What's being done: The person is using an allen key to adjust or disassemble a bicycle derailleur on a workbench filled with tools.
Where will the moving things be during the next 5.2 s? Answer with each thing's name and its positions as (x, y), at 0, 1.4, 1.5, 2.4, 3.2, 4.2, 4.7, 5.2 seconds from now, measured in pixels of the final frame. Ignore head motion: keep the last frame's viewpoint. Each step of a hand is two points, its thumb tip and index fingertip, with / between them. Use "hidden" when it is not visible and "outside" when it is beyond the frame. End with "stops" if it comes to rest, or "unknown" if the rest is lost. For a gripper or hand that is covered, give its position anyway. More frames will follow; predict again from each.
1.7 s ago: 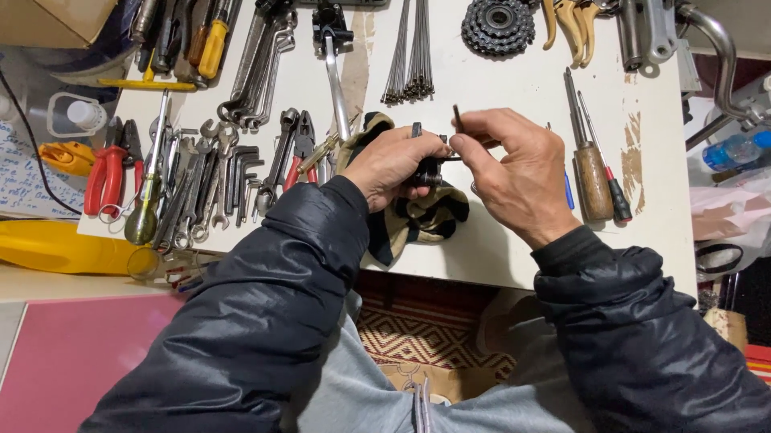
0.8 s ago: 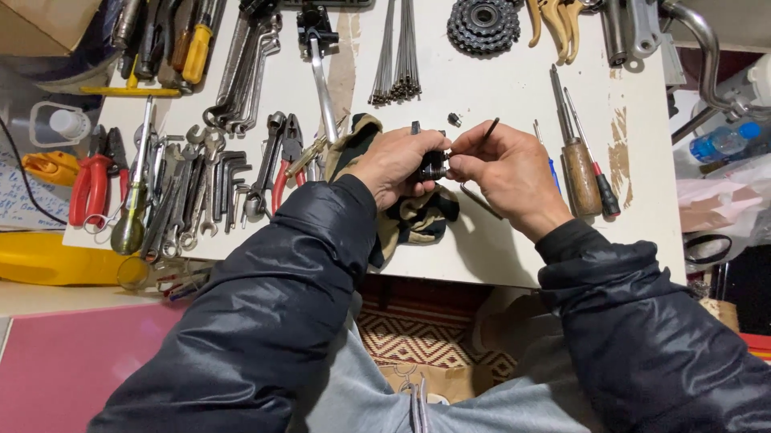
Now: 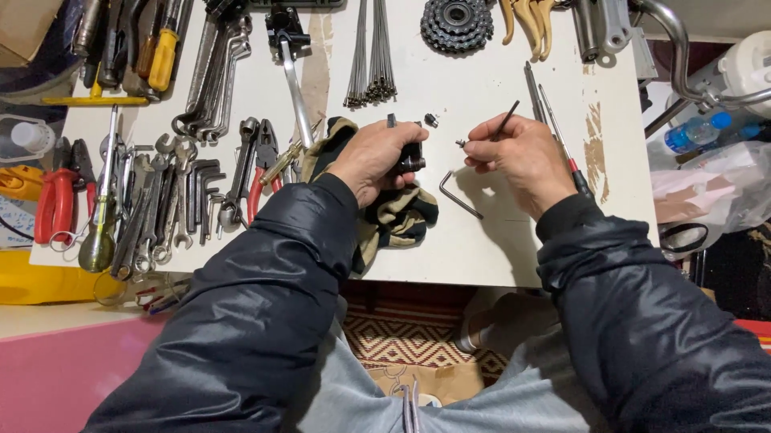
thin dark allen key: (506, 119) (470, 96) (454, 108) (447, 119) (491, 125) (445, 119) stops
short black metal lever arm: hidden hidden hidden (429, 151) (485, 150) hidden hidden hidden
left hand: (424, 137)/(417, 141) (424, 121)/(416, 129) (426, 121)/(421, 128) (430, 115)/(429, 132) (429, 116)/(422, 133) (409, 84)/(421, 124) (422, 88)/(430, 125) (422, 90)/(430, 127)
right hand: (465, 149)/(470, 137) (455, 115)/(438, 114) (441, 123)/(430, 128) (427, 140)/(433, 141) (489, 138)/(494, 134) (418, 136)/(429, 135) (420, 137)/(429, 141) (415, 140)/(428, 145)

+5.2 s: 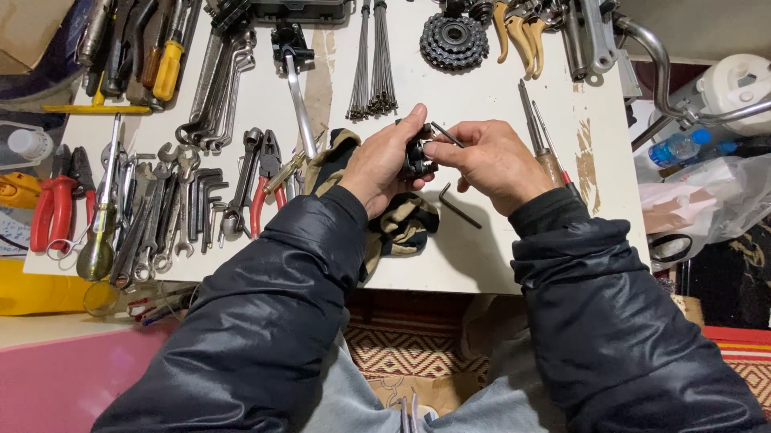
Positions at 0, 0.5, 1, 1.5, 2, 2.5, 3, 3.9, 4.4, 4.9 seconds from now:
thin dark allen key: (446, 135) (485, 112) (506, 125) (495, 123) (458, 126) (448, 133) (473, 115) (484, 130) (489, 129) (487, 111)
small round black cap: (424, 148) (464, 127) (461, 129) (458, 131) (456, 132) (444, 140) stops
left hand: (424, 103)/(431, 138) (420, 101)/(427, 137) (422, 101)/(430, 142) (418, 100)/(426, 143) (419, 98)/(425, 140) (417, 97)/(424, 140) (423, 95)/(433, 144) (429, 94)/(441, 146) (433, 96)/(446, 150) (435, 97)/(446, 150)
right hand: (418, 151)/(429, 155) (457, 126)/(463, 132) (488, 137)/(497, 143) (484, 136)/(490, 138) (453, 139)/(457, 136) (445, 147)/(452, 137) (473, 118)/(479, 129) (493, 133)/(492, 135) (500, 132)/(498, 135) (492, 123)/(482, 132)

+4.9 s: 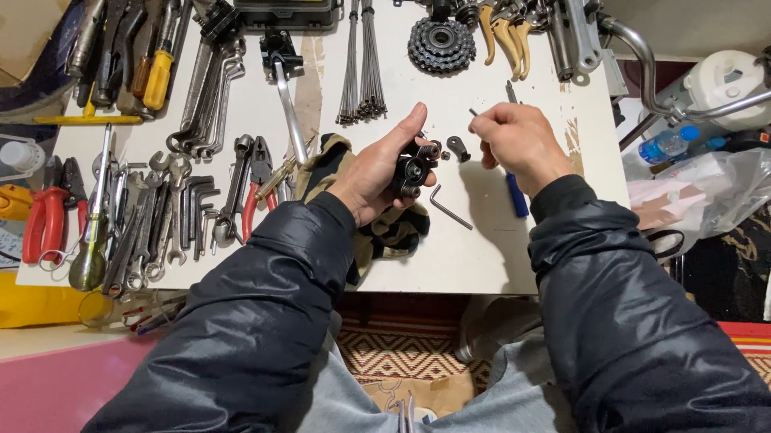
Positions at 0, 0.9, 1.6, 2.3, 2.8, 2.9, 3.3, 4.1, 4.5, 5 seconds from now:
black bicycle brake caliper body: (412, 170) (414, 170) (404, 177) (392, 168) (387, 165) (386, 164) (375, 166) (366, 164) stops
thin dark allen key: (475, 113) hidden hidden hidden (482, 228) (485, 235) hidden hidden hidden hidden
larger steel allen key: (447, 210) (447, 210) (447, 210) (447, 210) (447, 210) (447, 210) (447, 210) (437, 203) (432, 207) (418, 206)
left hand: (419, 101)/(434, 153) (418, 104)/(437, 155) (409, 117)/(426, 164) (388, 116)/(410, 147) (382, 111)/(405, 144) (380, 110)/(402, 143) (370, 107)/(390, 146) (363, 103)/(382, 146) (361, 102)/(379, 142) (363, 106)/(382, 132)
right hand: (479, 125)/(471, 133) (436, 146)/(443, 170) (432, 159)/(435, 174) (450, 152)/(446, 166) (456, 192)/(447, 198) (459, 204)/(455, 211) (487, 196)/(489, 189) (441, 217)/(447, 198) (437, 217)/(440, 204) (418, 203)/(414, 195)

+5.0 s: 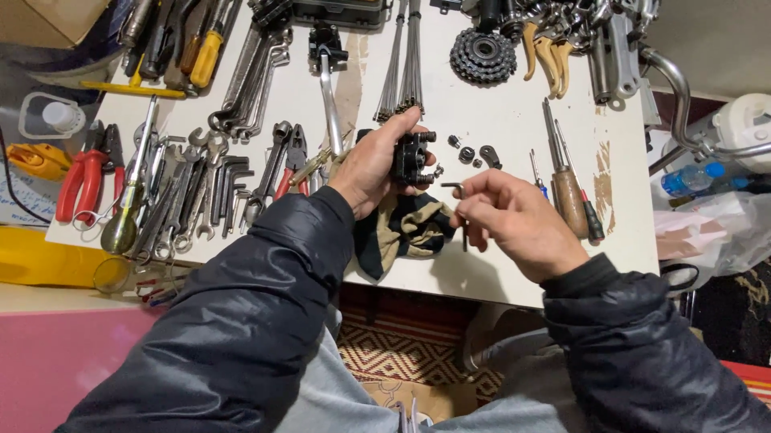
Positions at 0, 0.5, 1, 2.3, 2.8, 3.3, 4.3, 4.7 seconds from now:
black bicycle brake caliper body: (411, 160) (416, 156) (421, 151) (423, 171) (417, 179) (418, 168) (417, 168) (425, 180)
larger steel allen key: (464, 209) (468, 199) (470, 192) (464, 190) (454, 196) (455, 188) (468, 195) (472, 192)
left hand: (417, 107)/(427, 135) (426, 114)/(432, 126) (425, 113)/(433, 109) (443, 116)/(444, 150) (435, 123)/(434, 156) (428, 109)/(429, 146) (422, 119)/(418, 157) (442, 131)/(438, 166)
right hand: (459, 207)/(455, 199) (463, 195)/(453, 184) (468, 187)/(455, 178) (468, 162)/(487, 136) (452, 158)/(453, 147) (454, 168)/(450, 177) (461, 225)/(465, 220) (482, 175)/(480, 159)

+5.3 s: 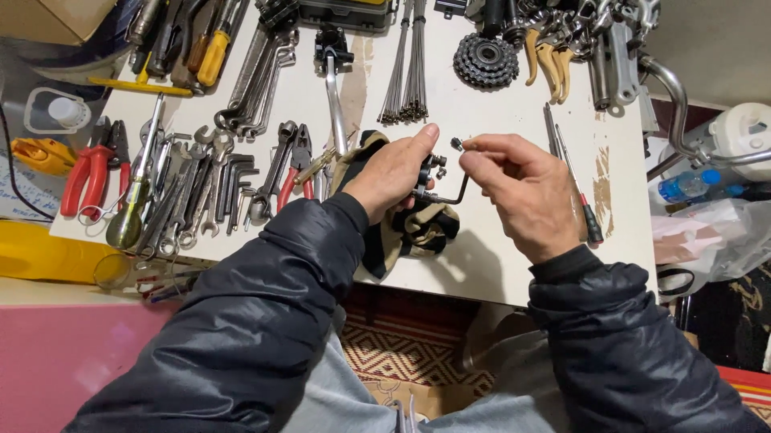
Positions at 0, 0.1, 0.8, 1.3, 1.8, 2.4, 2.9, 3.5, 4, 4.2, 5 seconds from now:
black bicycle brake caliper body: (424, 177) (422, 173) (409, 161) (419, 161) (420, 159) (436, 170) (436, 173) (434, 165) (435, 169) stops
larger steel allen key: (463, 189) (461, 184) (447, 200) (452, 212) (477, 198) (474, 198) (475, 198) (479, 196) (476, 196) (476, 197) (477, 187)
left hand: (434, 123)/(433, 159) (430, 121)/(430, 158) (411, 109)/(418, 147) (426, 103)/(428, 141) (428, 103)/(431, 141) (454, 118)/(450, 152) (449, 121)/(443, 152) (464, 125)/(451, 147) (468, 141)/(457, 151) stops
right hand: (461, 156)/(465, 144) (462, 157)/(457, 167) (431, 240)/(447, 231) (448, 187)/(442, 192) (479, 162)/(473, 169) (475, 162)/(470, 170) (479, 160)/(472, 168) (480, 155)/(472, 164) (477, 156)/(470, 165) (480, 159)/(473, 168) (466, 190)/(469, 168)

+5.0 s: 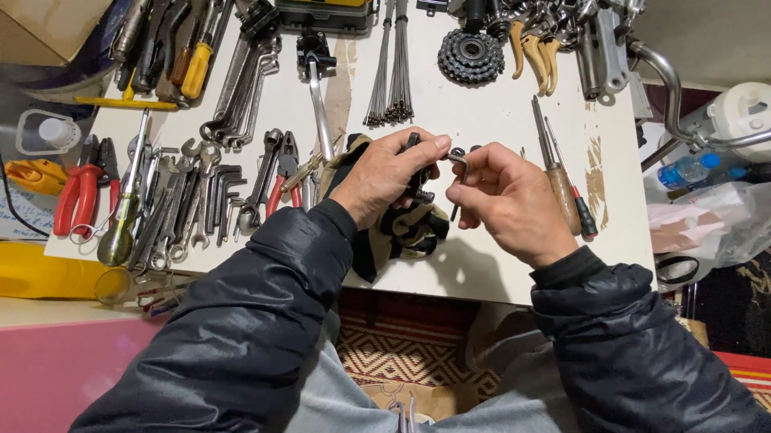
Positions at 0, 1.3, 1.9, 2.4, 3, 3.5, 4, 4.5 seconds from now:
black bicycle brake caliper body: (418, 176) (417, 181) (417, 187) (407, 167) (399, 155) (415, 185) (416, 191) (402, 162)
larger steel allen key: (460, 189) (472, 178) (472, 172) (448, 150) (446, 132) (482, 164) (462, 182) (443, 159)
left hand: (447, 140)/(443, 156) (457, 171)/(451, 167) (449, 177)/(442, 175) (432, 140)/(427, 150) (415, 103)/(421, 129) (456, 160)/(450, 170) (445, 171)/(435, 180) (422, 125)/(422, 142)
right hand: (449, 192)/(452, 170) (480, 162)/(485, 143) (478, 142)/(485, 111) (440, 164)/(440, 156) (457, 171)/(462, 164) (505, 146)/(508, 132) (464, 156)/(464, 158) (433, 200)/(447, 180)

